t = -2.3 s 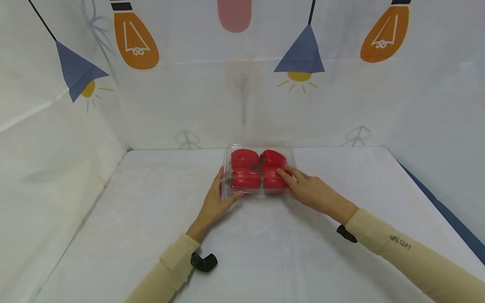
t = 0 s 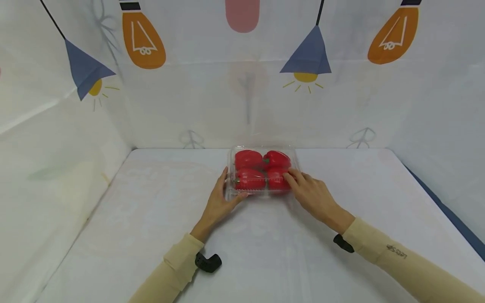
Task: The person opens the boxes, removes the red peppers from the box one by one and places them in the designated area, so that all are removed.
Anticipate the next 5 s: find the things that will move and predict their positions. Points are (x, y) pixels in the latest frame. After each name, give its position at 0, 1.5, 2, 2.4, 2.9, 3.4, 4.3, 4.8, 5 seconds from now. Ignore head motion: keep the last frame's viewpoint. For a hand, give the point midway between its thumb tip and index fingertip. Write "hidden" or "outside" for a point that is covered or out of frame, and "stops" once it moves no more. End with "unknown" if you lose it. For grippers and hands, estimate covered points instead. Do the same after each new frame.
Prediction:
right hand: (292, 185) (303, 140) (299, 137) (297, 140) (298, 139) (297, 140) (298, 145) (298, 151) (296, 153)

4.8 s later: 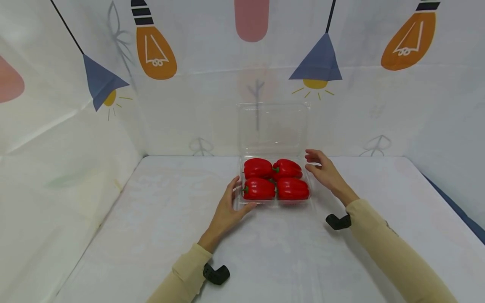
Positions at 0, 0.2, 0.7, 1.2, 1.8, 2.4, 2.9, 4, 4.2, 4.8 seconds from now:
right hand: (308, 158) (307, 161) (300, 168) (295, 176) (292, 181) (290, 189) (289, 187) (292, 191) (293, 190) (296, 186)

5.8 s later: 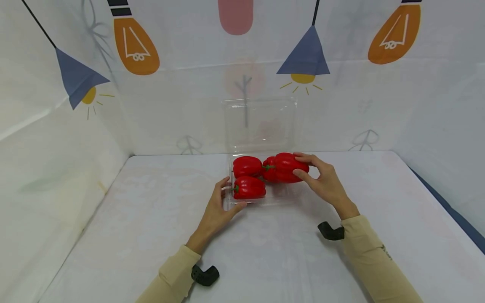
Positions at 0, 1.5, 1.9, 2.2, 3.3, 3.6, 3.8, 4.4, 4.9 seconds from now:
red bell pepper: (291, 167) (308, 155) (313, 156) (314, 160) (313, 167) stops
right hand: (297, 168) (323, 155) (327, 155) (329, 157) (329, 165) (330, 166) stops

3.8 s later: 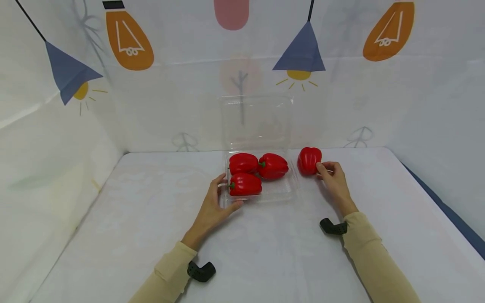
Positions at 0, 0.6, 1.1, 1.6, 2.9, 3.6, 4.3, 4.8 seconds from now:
right hand: (324, 164) (325, 164) (326, 165) (324, 166) (295, 165) (282, 171) (271, 167) (272, 166)

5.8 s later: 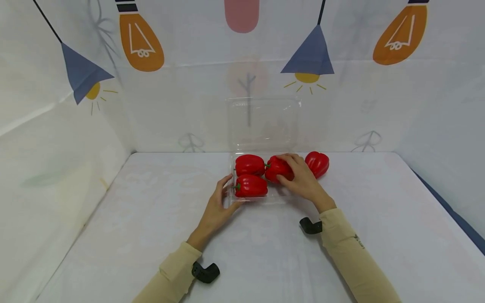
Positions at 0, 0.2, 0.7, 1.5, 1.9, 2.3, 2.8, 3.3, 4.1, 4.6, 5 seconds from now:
red bell pepper: (279, 169) (280, 168) (284, 162) (297, 155) (309, 153) (321, 153) (332, 153) (337, 154) (344, 159) (343, 163) (340, 165)
right hand: (279, 168) (280, 168) (286, 160) (305, 150) (319, 147) (334, 145) (346, 145) (351, 147) (359, 153) (358, 158) (355, 159)

